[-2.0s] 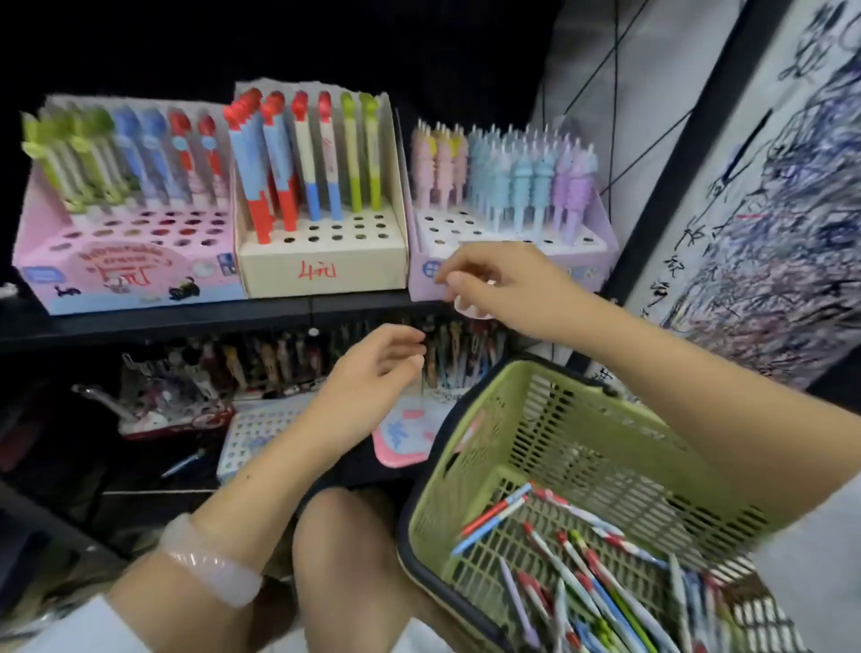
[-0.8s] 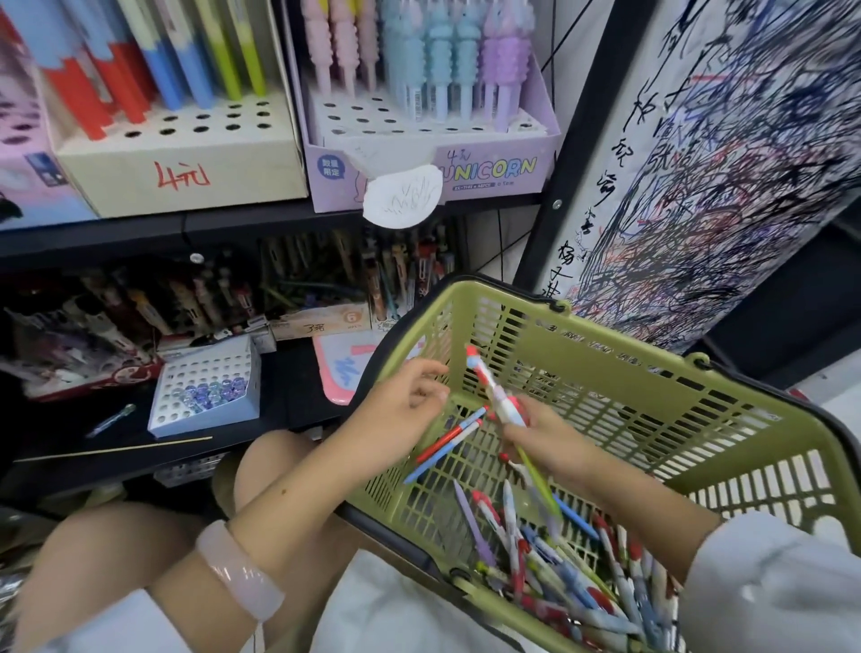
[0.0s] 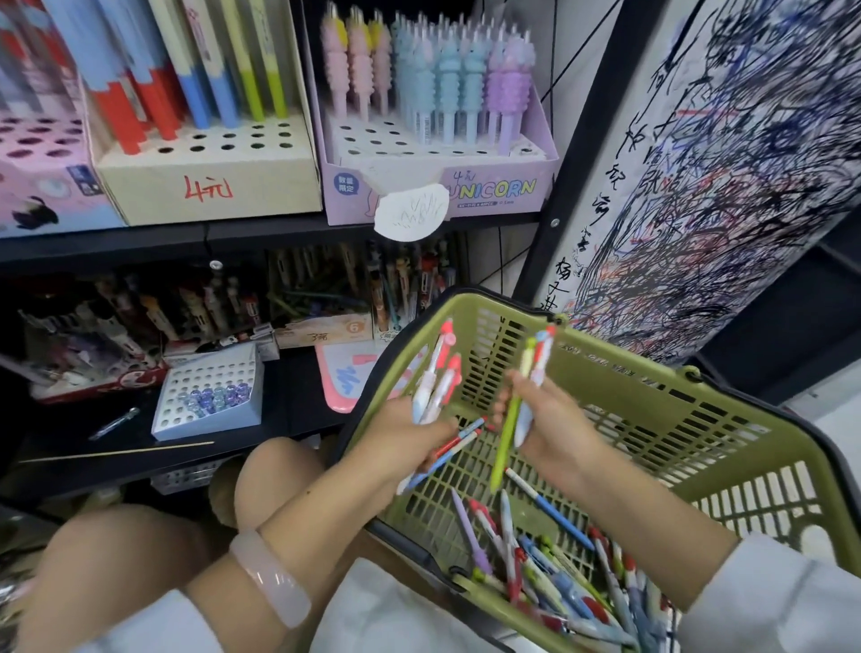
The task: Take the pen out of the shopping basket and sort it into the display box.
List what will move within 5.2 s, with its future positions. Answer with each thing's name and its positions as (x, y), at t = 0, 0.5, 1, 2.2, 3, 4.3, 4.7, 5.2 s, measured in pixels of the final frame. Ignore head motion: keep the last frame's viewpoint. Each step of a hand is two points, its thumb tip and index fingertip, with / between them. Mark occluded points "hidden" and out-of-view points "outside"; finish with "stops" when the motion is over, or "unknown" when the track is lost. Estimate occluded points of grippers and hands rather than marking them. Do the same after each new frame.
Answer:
green pen: (513, 415) (473, 490) (440, 489) (437, 496) (384, 469) (228, 462) (113, 477) outside
pink-topped white pen: hidden hidden hidden hidden hidden (238, 294) (170, 283) (13, 298)
cream and blue pen with red top: (549, 509) (549, 509) (549, 509) (465, 408) (309, 338) hidden hidden hidden
red-topped white pen with blue badge: (534, 384) (478, 433) (475, 420) hidden hidden hidden hidden hidden
left hand: (454, 417)/(449, 419) (478, 414)/(491, 410) (476, 416)/(481, 414) (474, 387)/(482, 377) (357, 350)/(384, 343) (216, 317)/(241, 334) (121, 320)/(122, 327) outside
right hand: (508, 371)/(497, 374) (481, 399)/(449, 408) (495, 545)/(497, 503) (456, 349)/(465, 309) (365, 325)/(344, 293) (233, 293)/(204, 259) (146, 163)/(122, 149) outside

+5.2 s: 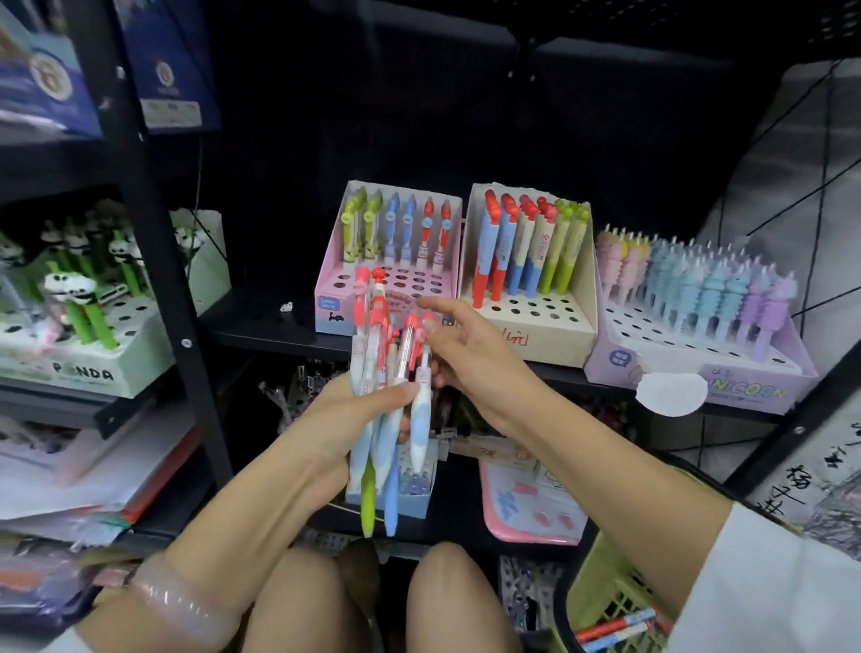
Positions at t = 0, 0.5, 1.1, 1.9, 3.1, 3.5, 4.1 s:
green pen: (369, 495) (333, 428) (350, 406) (329, 403) (352, 399) (351, 407) (353, 416)
pink-topped white pen: (422, 393) (399, 347) (405, 320) (430, 215) hidden (424, 236) (424, 236)
pink-topped white pen: hidden hidden hidden (347, 330) (370, 322) (453, 225) (448, 227)
cream and blue pen with red top: hidden hidden hidden (340, 374) (359, 367) (355, 350) (356, 354)
left hand: (416, 384)/(421, 373) (389, 328)/(393, 319) (397, 313)/(406, 306) (355, 304)/(359, 304) (363, 293)/(379, 307) (361, 304)/(370, 305) (365, 314)/(373, 312)
right hand: (417, 319)/(407, 301) (383, 265)/(379, 286) (398, 251)/(381, 261) (423, 170)/(430, 169) (369, 253)/(364, 255) (444, 176)/(453, 172) (449, 173)/(460, 168)

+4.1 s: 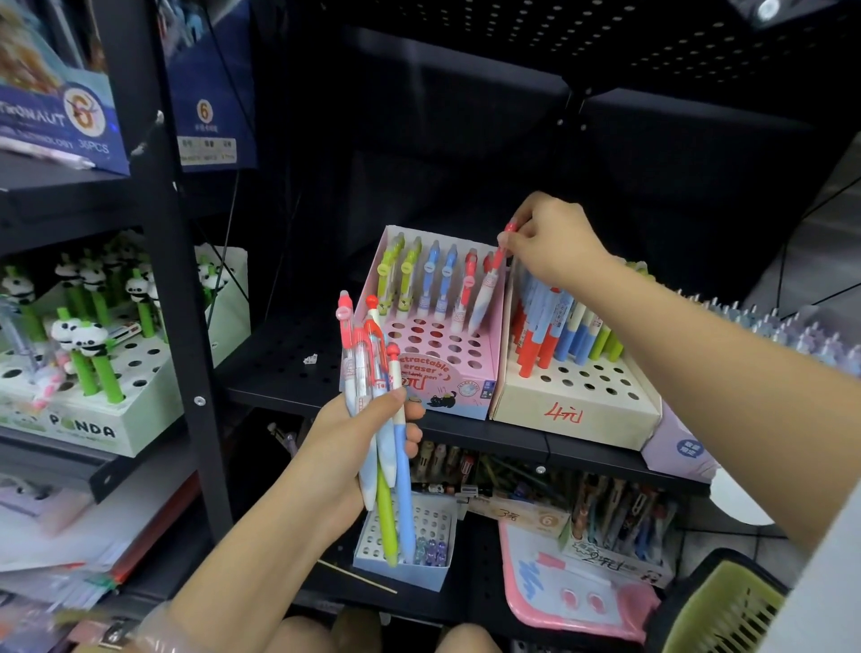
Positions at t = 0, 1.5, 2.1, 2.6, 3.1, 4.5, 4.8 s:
green pen: (386, 512) (429, 509) (469, 539) (505, 545) (492, 549) (389, 490) (376, 475)
cream and blue pen with red top: (401, 451) (491, 342) (603, 313) (620, 324) stops
cream and blue pen with red top: hidden (417, 330) (490, 350) (528, 386) (637, 301) hidden hidden
red-topped white pen with blue badge: hidden (422, 386) (480, 415) (509, 432) (498, 438) (478, 282) (464, 298)
left hand: (405, 386)/(413, 383) (445, 383)/(453, 381) (500, 401)/(500, 399) (523, 409)/(532, 401) (507, 411)/(512, 414) (399, 389)/(405, 384) (395, 390)/(402, 385)
right hand: (500, 227)/(510, 222) (491, 295)/(489, 315) (590, 292)/(593, 295) (524, 348)/(531, 377) (644, 271)/(650, 283) (475, 245)/(488, 241) (462, 271)/(470, 275)

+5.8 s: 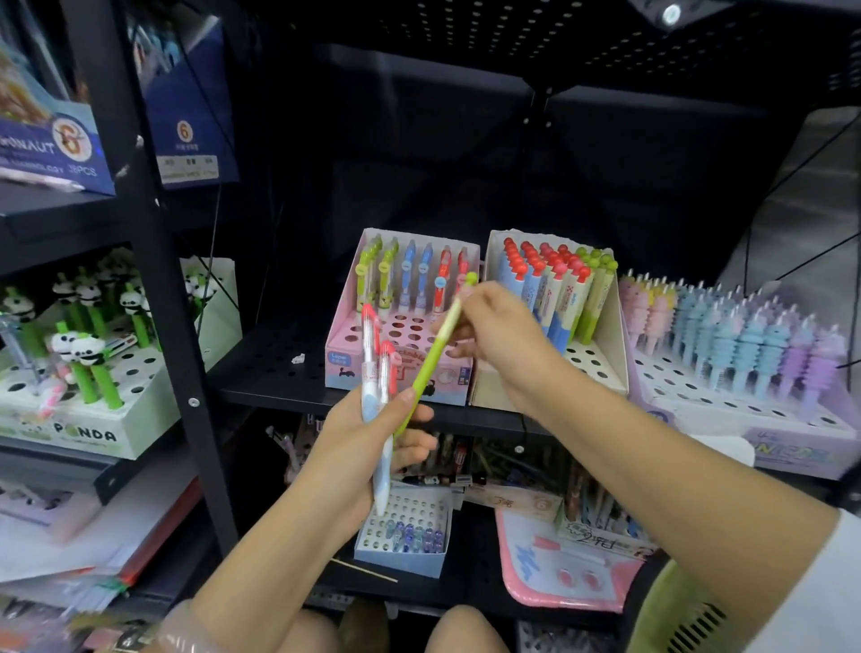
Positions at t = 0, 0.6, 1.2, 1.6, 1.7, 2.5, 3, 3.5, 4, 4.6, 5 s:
green pen: (435, 354) (600, 298) stops
pink-topped white pen: (383, 428) (466, 426) (479, 420) (464, 278) (458, 269) (459, 295) hidden hidden hidden (458, 291) (458, 291)
pink-topped white pen: (370, 366) (457, 368) (470, 366) (395, 361) (387, 358) (382, 354) (392, 349) (445, 283) (441, 275) (436, 298) (436, 298)
left hand: (413, 389)/(417, 382) (476, 390)/(492, 406) (485, 391)/(506, 395) (415, 386)/(426, 384) (406, 384)/(416, 385) (383, 381)/(406, 376) (399, 375)/(418, 375) (397, 390)/(408, 372) (387, 401)/(402, 382) (393, 409)/(407, 383) (543, 509)/(567, 497)
right hand: (460, 290)/(448, 302) (617, 260)/(619, 272) (503, 347)/(491, 352) (488, 217)/(497, 230) (468, 211)/(483, 220) (465, 255)/(469, 248) (389, 311)/(396, 324) (439, 249)/(460, 259) (435, 246)/(446, 269) (423, 309)/(443, 337) (618, 545)/(633, 572)

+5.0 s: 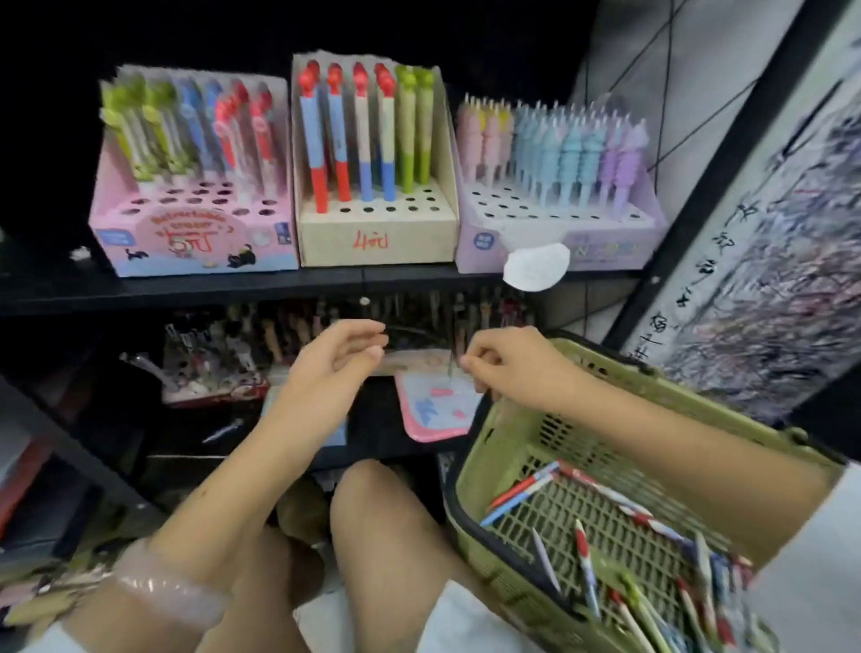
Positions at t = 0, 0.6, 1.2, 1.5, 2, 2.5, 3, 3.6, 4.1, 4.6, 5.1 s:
purple unicorn pen: (545, 560) (545, 560) (545, 560) (545, 560) (568, 532) (594, 501) (567, 516) (493, 436) (448, 456) (379, 388) (501, 253)
blue pen with red and white grip: hidden hidden hidden hidden hidden hidden hidden (474, 363) (425, 364) (351, 365) (406, 323)
light blue and red pen: (522, 485) (522, 485) (522, 485) (522, 485) (522, 485) (575, 418) (490, 417) (438, 437) (415, 437) (392, 437) (418, 400)
cream and blue pen with red top: (518, 499) (518, 499) (518, 499) (518, 499) (536, 462) (557, 417) (481, 430) (423, 425) (416, 432) (359, 406) (398, 378)
left hand: (378, 343)/(393, 324) (513, 429)/(531, 425) (512, 429)/(532, 426) (513, 429)/(532, 425) (508, 431)/(526, 426) (553, 429)/(555, 388) (476, 359)/(502, 376) (423, 358)/(445, 356) (426, 361)/(435, 357) (361, 337)/(384, 351) (405, 302)/(425, 321)
right hand: (459, 361)/(469, 378) (542, 494)/(517, 473) (574, 539)/(589, 513) (607, 565)/(627, 562) (541, 549)/(543, 500) (544, 426)/(541, 417) (495, 409)/(477, 365) (472, 331)/(468, 295) (427, 333)/(429, 305) (418, 386)/(373, 375) (512, 220)/(508, 223)

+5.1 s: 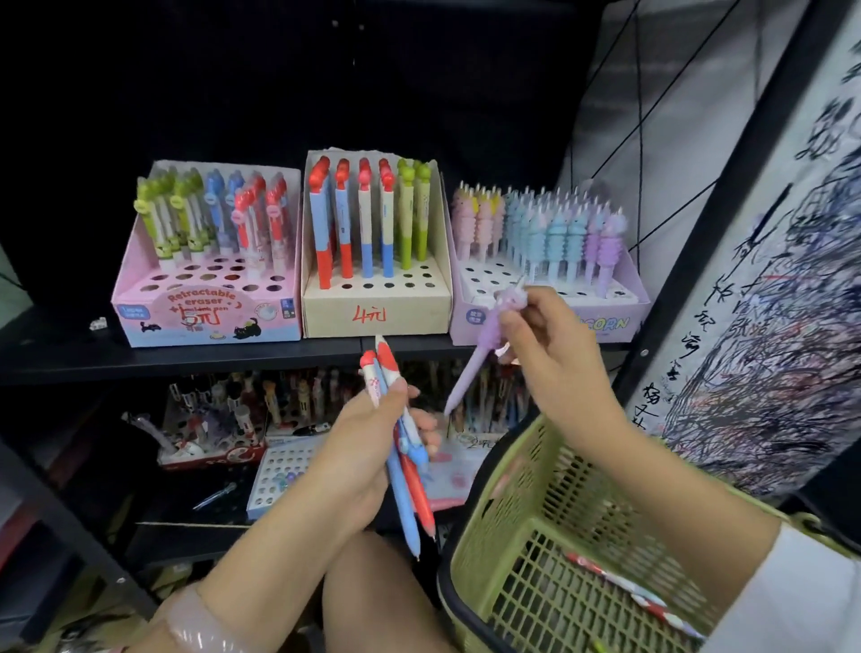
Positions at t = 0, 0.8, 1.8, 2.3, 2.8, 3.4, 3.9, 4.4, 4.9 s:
purple unicorn pen: (487, 343) (642, 231) (621, 252) stops
blue pen with red and white grip: (401, 401) (481, 350) (377, 346) (292, 309) (199, 183) (212, 221) (203, 216) stops
light blue and red pen: (410, 478) (486, 403) (386, 396) (231, 338) (147, 352) (123, 358) (167, 361) (355, 207) (338, 232)
cream and blue pen with red top: (391, 455) (469, 395) (368, 398) (224, 408) (142, 373) (110, 382) (150, 390) (236, 396) (256, 376)
left hand: (401, 379)/(419, 398) (485, 322)/(499, 328) (362, 317)/(391, 323) (262, 318)/(289, 342) (153, 284)/(188, 297) (110, 302)/(151, 305) (162, 302)/(197, 310) (232, 313)/(252, 331) (249, 322)/(277, 311)
right hand: (500, 308)/(495, 313) (645, 196)/(658, 201) (411, 363)/(368, 355) (301, 250)/(264, 224) (194, 113)/(206, 117) (176, 187)/(207, 170) (137, 289)/(170, 325) (357, 162)/(362, 168) (336, 228)/(347, 234)

